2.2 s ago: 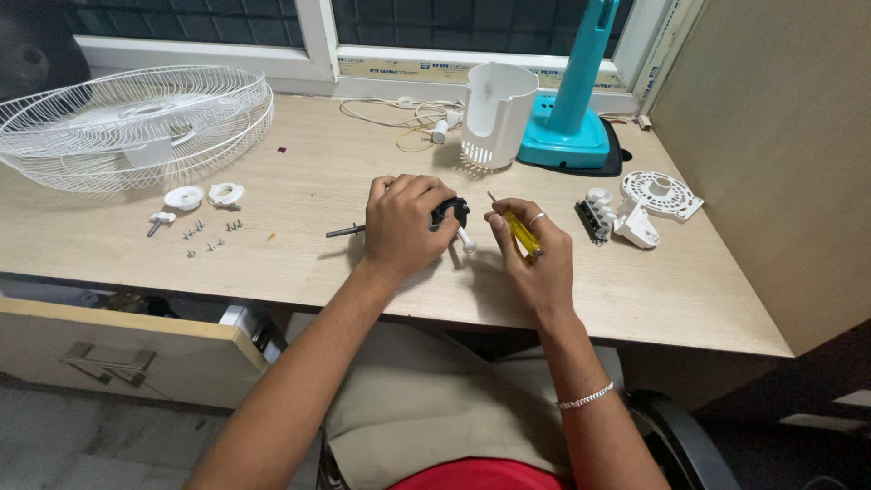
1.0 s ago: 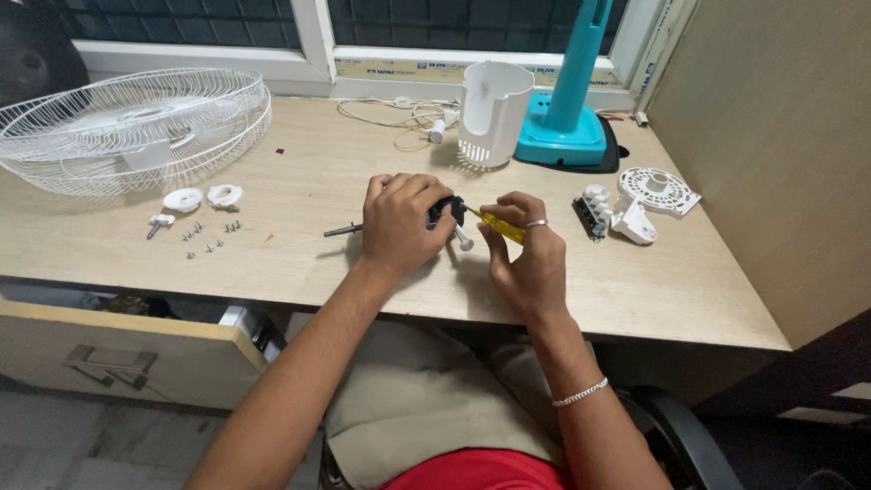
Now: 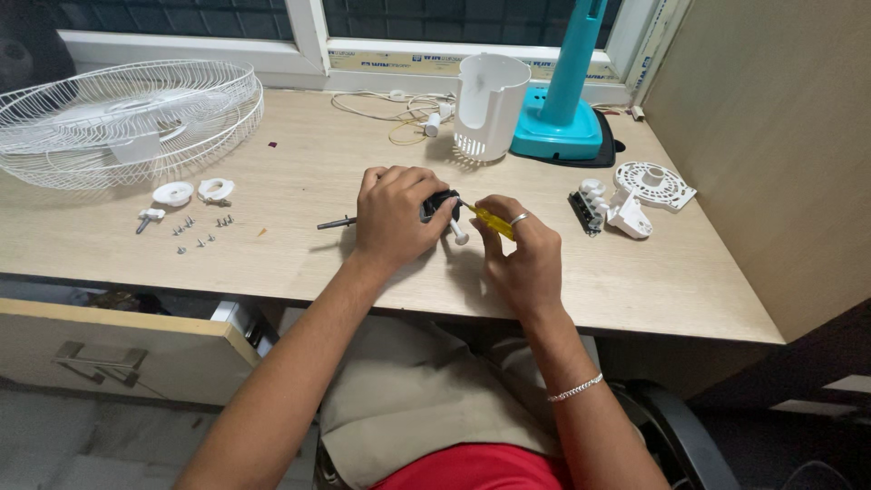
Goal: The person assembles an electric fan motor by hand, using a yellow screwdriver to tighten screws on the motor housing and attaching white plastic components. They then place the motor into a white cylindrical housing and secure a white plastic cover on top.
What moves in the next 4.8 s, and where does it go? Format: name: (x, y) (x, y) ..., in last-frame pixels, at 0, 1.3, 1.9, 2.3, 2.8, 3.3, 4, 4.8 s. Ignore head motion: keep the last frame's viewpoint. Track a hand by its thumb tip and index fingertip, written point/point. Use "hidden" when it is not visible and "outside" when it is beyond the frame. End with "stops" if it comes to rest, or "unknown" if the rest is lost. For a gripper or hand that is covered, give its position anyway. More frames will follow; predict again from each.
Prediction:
right hand: (475, 223)/(484, 203) (478, 218)/(496, 215) (481, 222)/(497, 207) (478, 216)/(495, 218) (480, 219)/(500, 200) stops

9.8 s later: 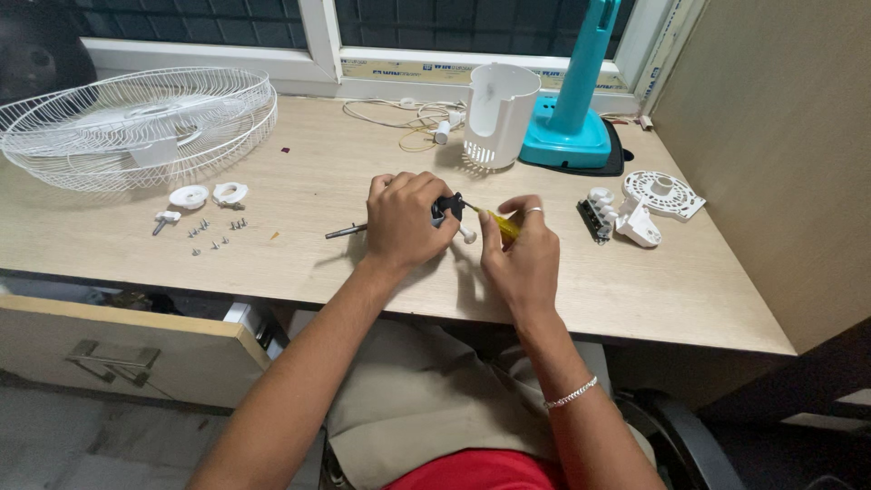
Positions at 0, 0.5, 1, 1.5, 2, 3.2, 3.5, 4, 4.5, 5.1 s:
right hand: (485, 214)/(502, 214) (488, 206)/(495, 219) (481, 215)/(489, 206) (482, 205)/(493, 211) (490, 202)/(496, 222) (486, 204)/(492, 216) (489, 211)/(500, 217) (481, 220)/(499, 216) (513, 207)/(508, 219) (463, 243)/(471, 222)

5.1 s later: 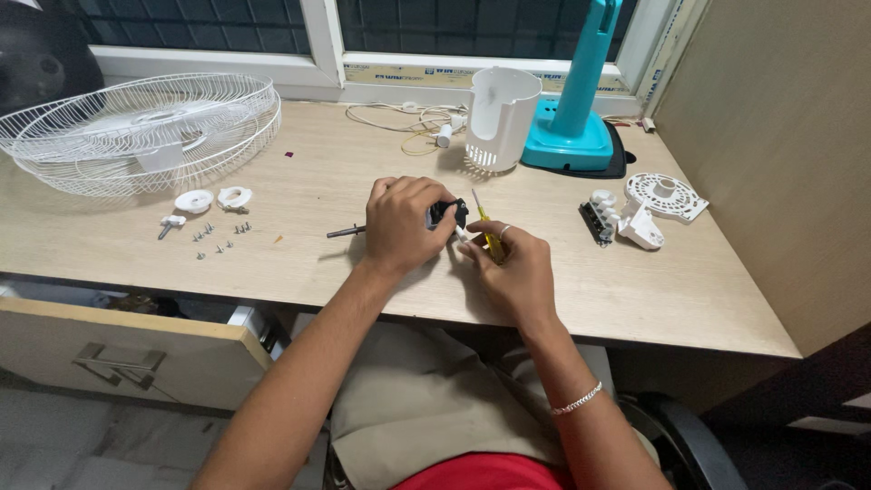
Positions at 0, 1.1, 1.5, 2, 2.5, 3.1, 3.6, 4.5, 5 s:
metal fan motor with black gearbox: (430, 218) (431, 226) (416, 222) (404, 218) (401, 218) (398, 217) (424, 200) stops
yellow screwdriver: (489, 230) (489, 225) (481, 235) (475, 243) (476, 237) (477, 234) (490, 228) stops
left hand: (452, 208)/(449, 204) (436, 210)/(450, 208) (417, 223)/(417, 195) (388, 207)/(398, 194) (378, 205)/(386, 186) (361, 232)/(362, 221) (370, 202)/(379, 191) (374, 205)/(377, 196) (396, 235)/(381, 201)
right hand: (464, 247)/(472, 226) (490, 246)/(475, 221) (480, 252)/(461, 240) (466, 258)/(456, 248) (463, 254)/(457, 240) (461, 257)/(459, 239) (465, 243)/(470, 226) stops

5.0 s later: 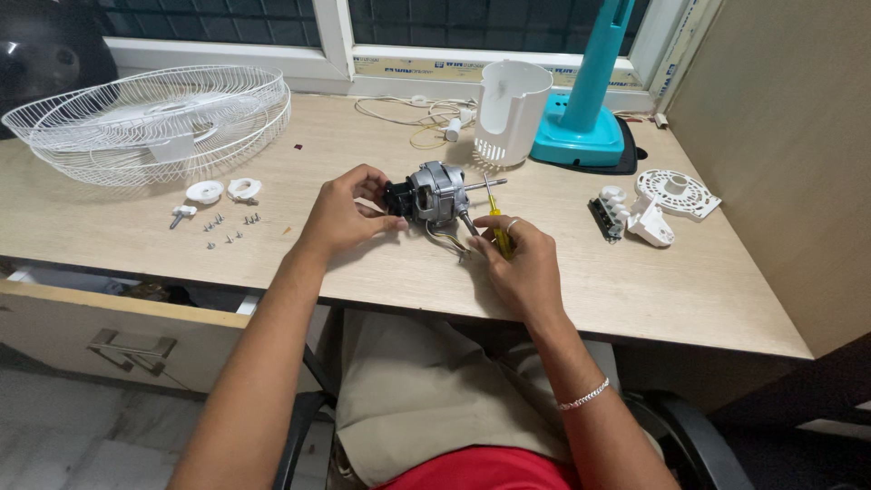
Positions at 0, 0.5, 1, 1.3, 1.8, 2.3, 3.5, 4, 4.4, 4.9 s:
yellow screwdriver: (498, 223) (498, 223) (506, 222) (507, 222) (504, 213) (501, 223) (515, 229) stops
small white plastic disc: (611, 192) (611, 192) (611, 192) (611, 192) (611, 192) (611, 192) hidden hidden (575, 143) (453, 224)
left hand: (404, 229)/(389, 194) (405, 232)/(393, 194) (404, 235)/(393, 199) (405, 238)/(396, 202) (384, 215)/(373, 198) (368, 202)/(359, 195) (443, 162)/(435, 160) (395, 198)/(392, 182) (403, 206)/(397, 187) (410, 209)/(411, 198)
right hand: (471, 242)/(479, 226) (470, 243)/(478, 225) (481, 238)/(488, 225) (479, 238)/(490, 220) (478, 230)/(498, 223) (464, 240)/(493, 242) (576, 159)/(614, 161) (585, 181)/(586, 172) (567, 152)/(581, 131) (448, 241)/(458, 206)

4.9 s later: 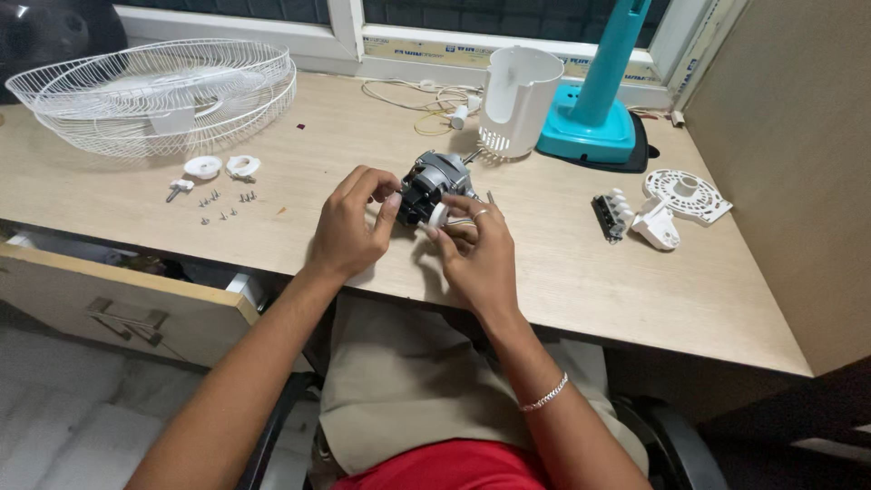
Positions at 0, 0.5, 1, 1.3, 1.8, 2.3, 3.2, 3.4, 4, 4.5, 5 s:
small white plastic disc: (437, 216) (428, 218) (426, 216) (426, 216) (417, 213) (409, 212) stops
left hand: (395, 199)/(396, 188) (415, 220)/(410, 198) (424, 234)/(422, 199) (419, 232)/(417, 199) (415, 224)/(417, 200) (407, 220)/(416, 204) (410, 213)/(411, 191) (404, 216)/(405, 183) (410, 218)/(382, 156) (415, 210)/(382, 164) (407, 221)/(416, 182)
right hand: (434, 233)/(445, 198) (421, 246)/(437, 200) (420, 245)/(437, 202) (424, 246)/(436, 204) (418, 258)/(433, 197) (415, 261)/(429, 196) (415, 263)/(432, 186) (417, 263)/(432, 187) (424, 257)/(439, 183) (427, 255)/(446, 186) (421, 252)/(437, 199)

